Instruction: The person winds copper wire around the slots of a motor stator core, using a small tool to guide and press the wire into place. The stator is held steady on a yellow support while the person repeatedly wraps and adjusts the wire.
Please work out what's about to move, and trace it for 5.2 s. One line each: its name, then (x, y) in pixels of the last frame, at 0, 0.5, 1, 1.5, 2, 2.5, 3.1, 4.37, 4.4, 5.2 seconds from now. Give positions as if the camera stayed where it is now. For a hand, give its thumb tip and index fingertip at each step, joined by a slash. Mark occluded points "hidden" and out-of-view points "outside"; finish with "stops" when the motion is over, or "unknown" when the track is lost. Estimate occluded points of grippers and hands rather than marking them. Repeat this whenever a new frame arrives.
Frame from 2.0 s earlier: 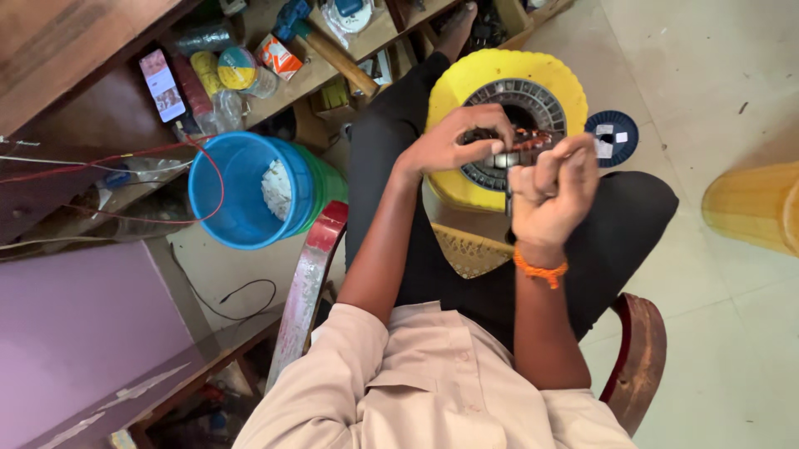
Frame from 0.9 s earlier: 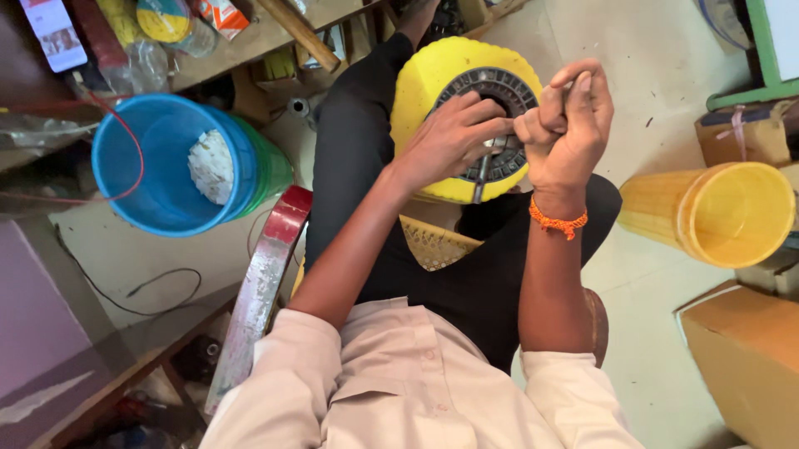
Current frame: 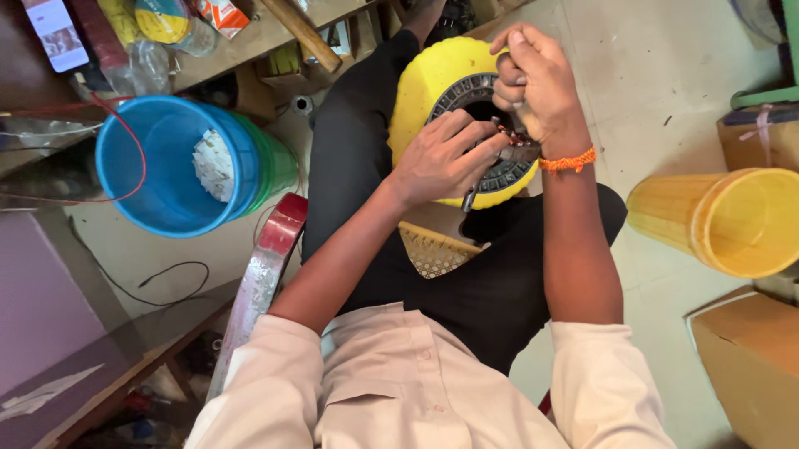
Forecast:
metal stator core with shaft and copper windings: (499, 152) (484, 150) (476, 137) (474, 137) (492, 146) (497, 144) (503, 143) (495, 138) (496, 139) (504, 143)
small thin wire guide tool: (506, 57) (519, 47) (546, 36) hidden hidden hidden hidden (556, 138) (555, 142) (598, 142)
left hand: (490, 155)/(503, 135) (497, 128)/(487, 96) (486, 124)/(494, 117) (485, 129)/(493, 122) (495, 163)/(499, 127) (498, 155)/(503, 127) (501, 157)/(505, 128) (506, 126)/(516, 121) (507, 126)/(517, 121) (506, 140)/(514, 108)
right hand: (518, 28)/(503, 48) (535, 22)/(516, 39) (571, 21)/(545, 35) (538, 149)/(520, 148) (585, 184)/(565, 179) (604, 50)/(575, 63) (560, 9)/(540, 30) (576, 134)/(552, 137) (574, 139)/(550, 141) (540, 174)/(522, 173)

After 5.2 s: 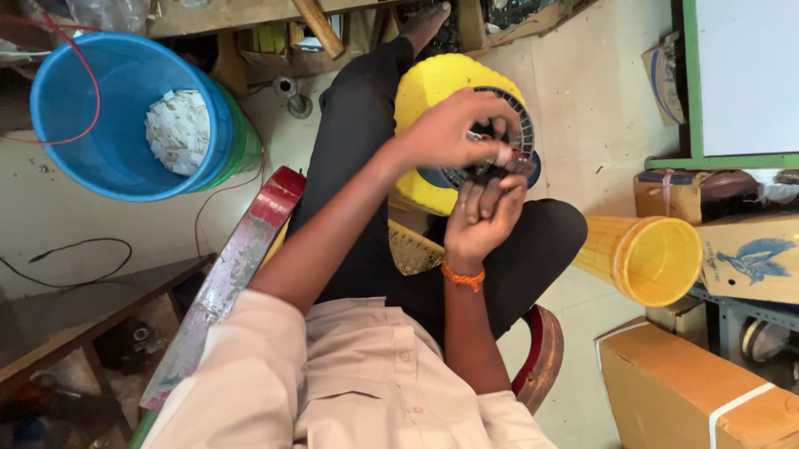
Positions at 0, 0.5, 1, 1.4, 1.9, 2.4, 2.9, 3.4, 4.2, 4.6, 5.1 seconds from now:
metal stator core with shaft and copper windings: (498, 158) (494, 160) (493, 156) (493, 158) (495, 158) (493, 166) (482, 158) (489, 157) (490, 165) (486, 157) (485, 160)
small thin wire guide tool: (577, 170) (596, 173) (568, 105) (578, 103) hidden hidden hidden hidden hidden hidden (575, 86)
left hand: (501, 156)/(512, 128) (490, 172)/(502, 143) (491, 169)/(504, 141) (489, 170)/(502, 142) (488, 171)/(503, 142) (518, 147)/(503, 138) (490, 145)/(498, 138) (490, 144)/(501, 139) (492, 179)/(502, 146) (486, 169)/(495, 140) (483, 172)/(493, 138)
right hand: (523, 191)/(508, 188) (596, 189)/(583, 189) (592, 96)/(567, 103) (605, 93)/(583, 101) (609, 86)/(591, 92) (548, 27)/(530, 40) (589, 126)/(573, 128) (569, 177)/(557, 175) (553, 212)/(542, 209) (627, 162)/(609, 164) (599, 74)/(574, 82)

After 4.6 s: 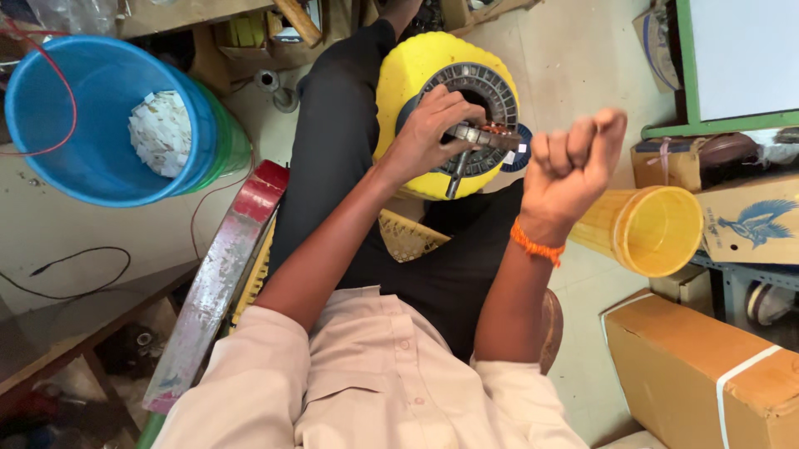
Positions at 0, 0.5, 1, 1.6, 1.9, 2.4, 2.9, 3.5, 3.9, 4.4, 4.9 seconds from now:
small thin wire guide tool: hidden (560, 53) (565, 83) (575, 64) hidden hidden hidden hidden (566, 105) (547, 70) (549, 74)
left hand: (475, 148)/(481, 116) (473, 151)/(480, 115) (474, 154)/(481, 125) (478, 153)/(481, 122) (478, 159)/(479, 125) (492, 122)/(498, 114) (480, 125)/(489, 117) (482, 154)/(484, 122) stops
right hand: (618, 128)/(599, 132) (584, 39)/(559, 49) (593, 65)/(568, 83) (604, 53)/(581, 68) (563, 3)/(542, 15) outside/(525, 8) (547, 139)/(530, 139) (568, 183)/(552, 178) (590, 101)/(566, 103) (569, 58)/(544, 70) (570, 59)/(549, 71)

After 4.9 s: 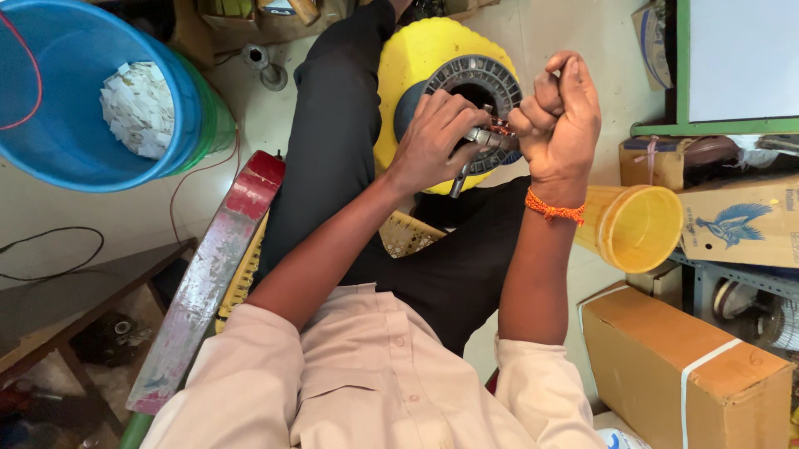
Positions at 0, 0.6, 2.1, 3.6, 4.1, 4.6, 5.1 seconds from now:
small thin wire guide tool: (557, 74) (549, 52) hidden (566, 58) (543, 36) (583, 38) hidden
left hand: (481, 151)/(487, 119) (481, 153)/(483, 122) (482, 116)/(491, 109) (475, 153)/(480, 122) (504, 120)/(506, 110) (505, 127)/(505, 113) (478, 121)/(488, 116)
right hand: (580, 59)/(557, 70) (575, 37)/(553, 49) (544, 151)/(528, 148) (591, 43)/(569, 46) (568, 7)/(544, 19) (608, 27)/(587, 30) (577, 119)/(561, 119)

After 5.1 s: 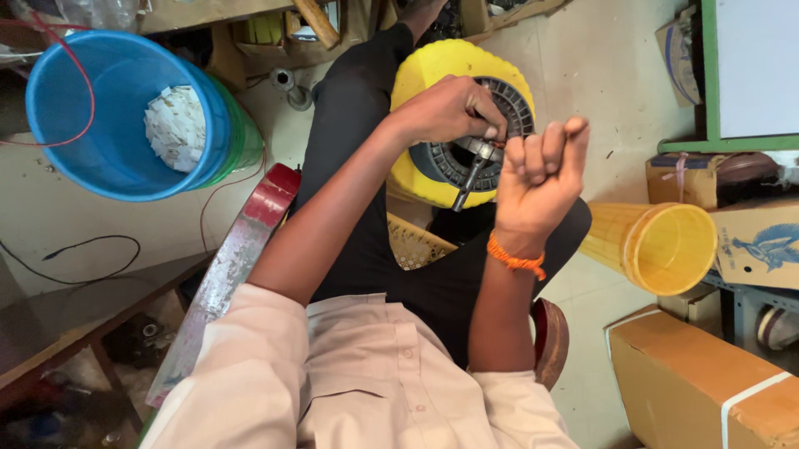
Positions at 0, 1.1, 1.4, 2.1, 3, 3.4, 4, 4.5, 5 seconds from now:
small thin wire guide tool: hidden (582, 151) (567, 92) (571, 73) (580, 121) (584, 143) (558, 67) (595, 77) (551, 164)
left hand: (491, 137)/(502, 133) (488, 168)/(496, 136) (490, 170)/(494, 135) (503, 134)/(509, 130) (496, 177)/(506, 141) (490, 170)/(499, 140) (504, 159)/(498, 130) (496, 139)/(502, 136) (490, 141)/(499, 136)
right hand: (590, 134)/(574, 134) (602, 153)/(582, 152) (593, 81)/(566, 88) (596, 53)/(570, 64) (570, 208)/(557, 202) (605, 144)/(584, 144) (579, 39)/(558, 51) (620, 61)/(595, 70) (569, 165)/(550, 165)

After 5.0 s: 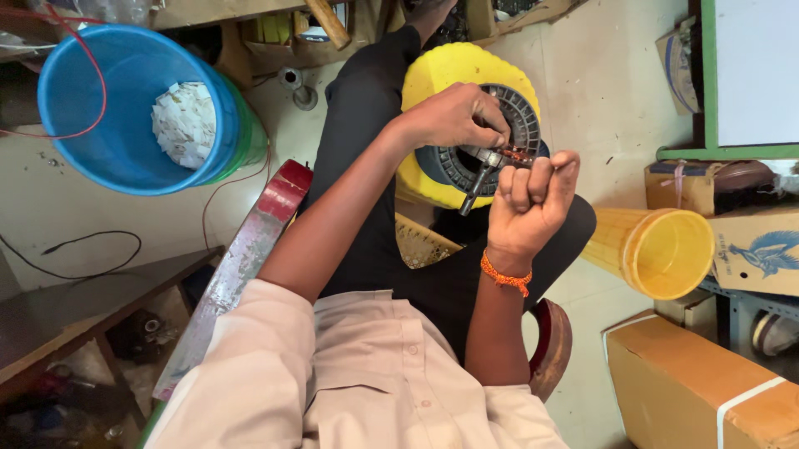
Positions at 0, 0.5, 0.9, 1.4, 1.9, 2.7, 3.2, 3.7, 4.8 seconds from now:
small thin wire guide tool: (558, 166) (561, 144) (563, 127) (566, 106) (509, 84) hidden hidden hidden (603, 104)
left hand: (498, 142)/(506, 137) (505, 146)/(505, 134) (493, 172)/(503, 144) (486, 168)/(500, 139) (484, 179)/(495, 149) (494, 136)/(502, 137) (499, 142)/(508, 139) (496, 175)/(509, 145) (497, 172)/(504, 138)
right hand: (576, 167)/(557, 166) (529, 189)/(515, 187) (575, 204)/(565, 201) (586, 97)/(566, 109) (518, 64)/(504, 76) (633, 101)/(620, 106) (535, 198)/(515, 198) (567, 209)/(553, 204) (633, 94)/(604, 108)

